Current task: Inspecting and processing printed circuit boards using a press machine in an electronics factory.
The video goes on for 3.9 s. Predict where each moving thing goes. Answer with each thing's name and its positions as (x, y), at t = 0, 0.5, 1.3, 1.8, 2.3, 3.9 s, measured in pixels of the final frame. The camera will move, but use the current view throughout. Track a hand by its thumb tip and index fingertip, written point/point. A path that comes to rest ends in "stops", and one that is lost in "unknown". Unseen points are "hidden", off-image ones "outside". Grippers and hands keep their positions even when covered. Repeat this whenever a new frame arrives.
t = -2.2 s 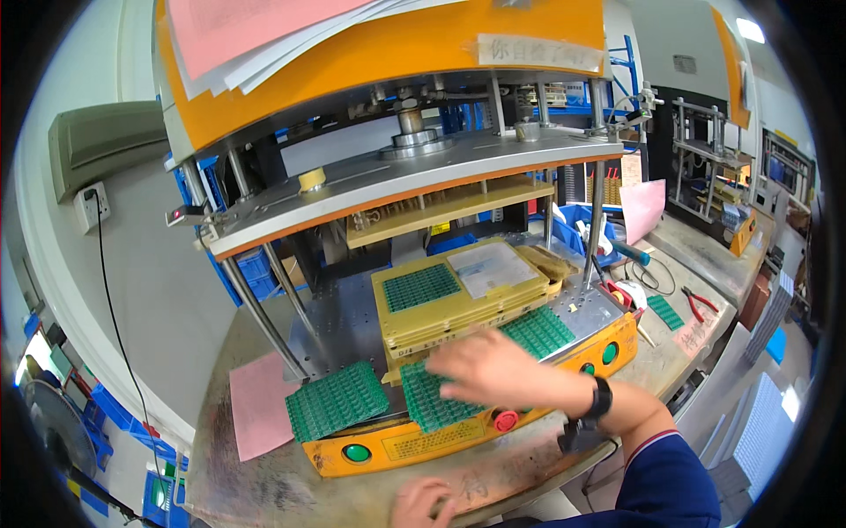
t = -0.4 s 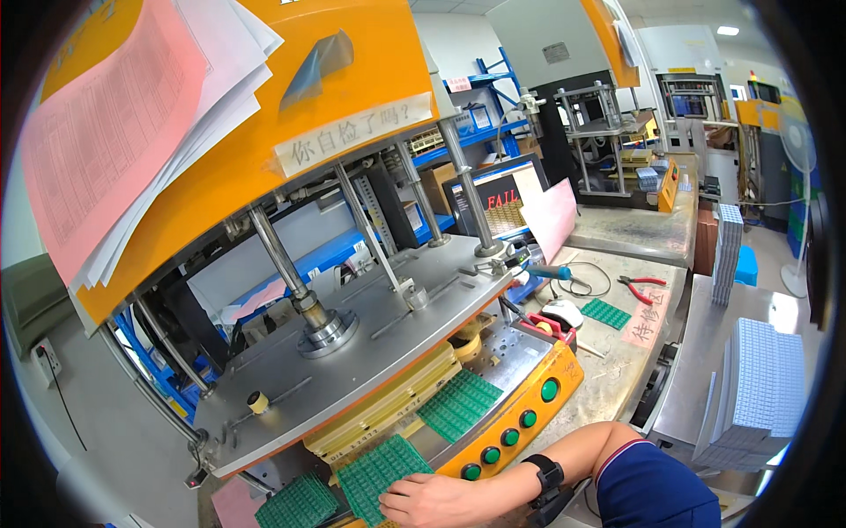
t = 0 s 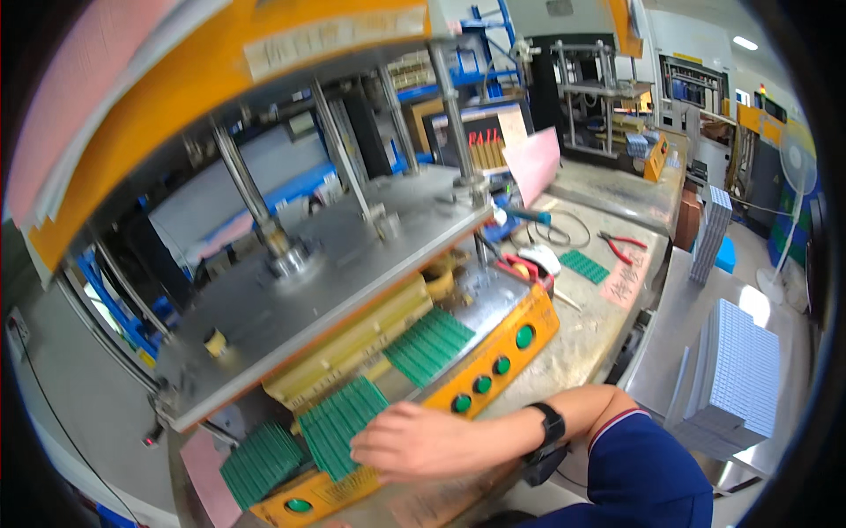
left hand: (348, 526)/(341, 525) (354, 527)/(346, 525) (355, 527)/(349, 526) (356, 527)/(348, 525) (355, 527)/(348, 525) outside
right hand: (383, 476)/(357, 451) (474, 448)/(483, 433) (459, 438)/(471, 425) (459, 437)/(472, 425) (458, 437)/(472, 427) (369, 364)/(356, 343)

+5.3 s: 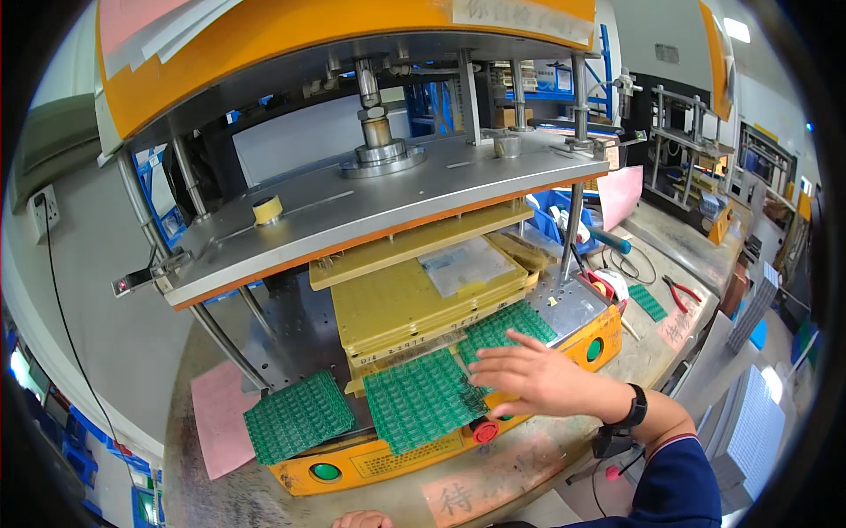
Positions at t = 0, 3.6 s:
left hand: (386, 517)/(382, 519) (305, 519)/(303, 520)
right hand: (492, 407)/(481, 374) (619, 345)/(624, 339)

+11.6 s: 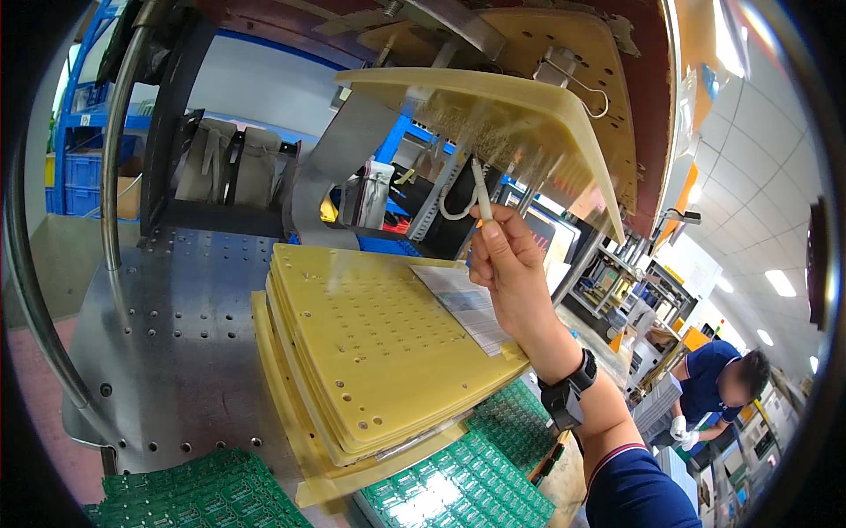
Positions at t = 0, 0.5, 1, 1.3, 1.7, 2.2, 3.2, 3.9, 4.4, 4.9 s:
green circuit board panel: (516, 420) (516, 420) (516, 420) (516, 420) (516, 420) (516, 420) (494, 431) (461, 434) (517, 417) (605, 436)
green circuit board panel: hidden hidden (534, 449) (534, 449) (534, 449) (534, 449) (477, 449) hidden hidden (559, 453)
thin white pen-like tool: (482, 193) (481, 190) (500, 321) (579, 367) (532, 372) hidden hidden hidden hidden hidden
right hand: (495, 220)/(474, 214) (495, 222)/(467, 221) (547, 339)/(535, 328) (604, 385)/(602, 374) (555, 383)/(555, 373) (557, 476)/(554, 441) (514, 463)/(485, 394) (472, 466)/(445, 399) (517, 415)/(513, 404) (596, 431)/(598, 408)

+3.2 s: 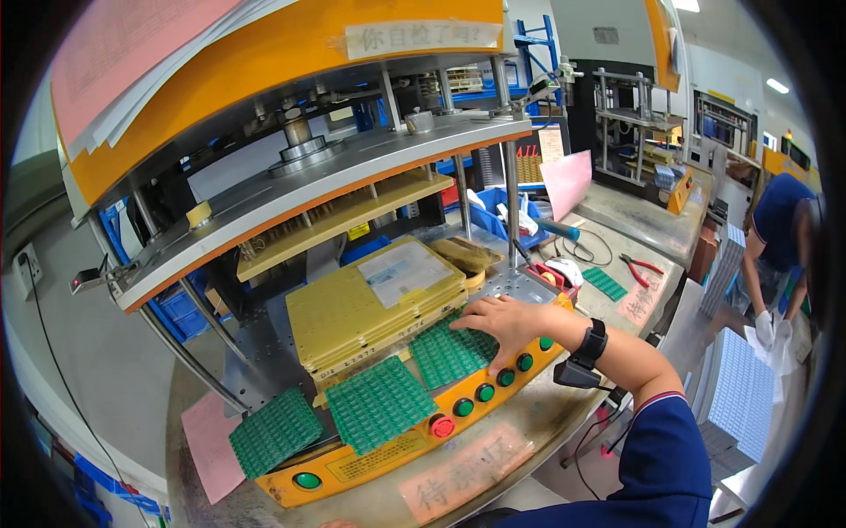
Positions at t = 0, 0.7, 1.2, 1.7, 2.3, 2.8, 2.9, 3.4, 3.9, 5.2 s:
green circuit board panel: (452, 351) (421, 357) (454, 337) (422, 352) (377, 399) (326, 318) (328, 299) (330, 298) (327, 301) (336, 302)
green circuit board panel: (456, 367) hidden hidden (426, 364) (382, 405) stops
left hand: (354, 526)/(348, 524) (346, 519)/(342, 518) (353, 507)/(349, 506) (354, 522)/(347, 521) (360, 523)/(354, 521) (362, 525)/(355, 524) (362, 524)/(355, 523) (364, 524)/(358, 523) (362, 525)/(358, 524) (349, 512)/(328, 503)
right hand: (496, 375)/(455, 324) (462, 380)/(432, 335) (488, 333)/(488, 325) (491, 345)/(464, 328) (419, 428)/(390, 390) (368, 329)/(348, 313) (361, 313)/(342, 298) (359, 311)/(341, 296) (351, 312)/(340, 299) (410, 458)/(386, 436)

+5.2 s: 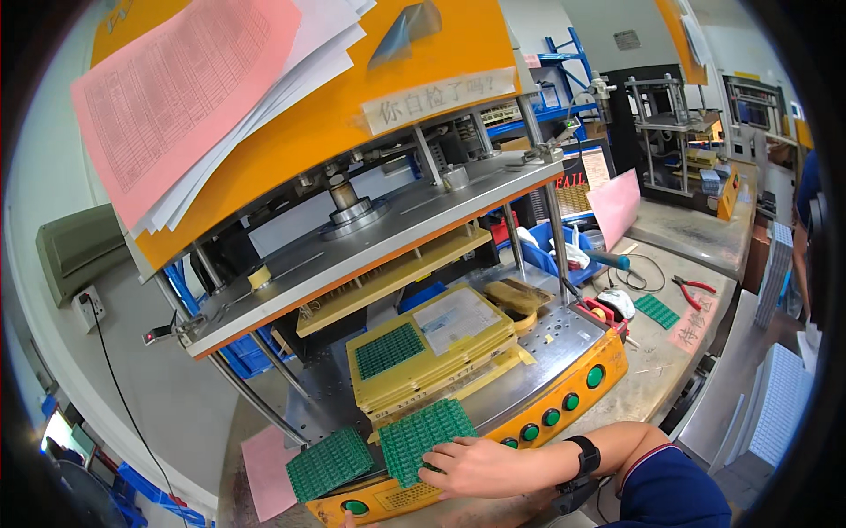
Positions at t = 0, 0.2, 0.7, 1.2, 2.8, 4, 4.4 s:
right hand: (450, 493)/(429, 472) (456, 488)/(446, 483) (497, 471)/(477, 466) (484, 485)/(479, 468) (441, 482)/(439, 461) (465, 527)/(445, 510) outside

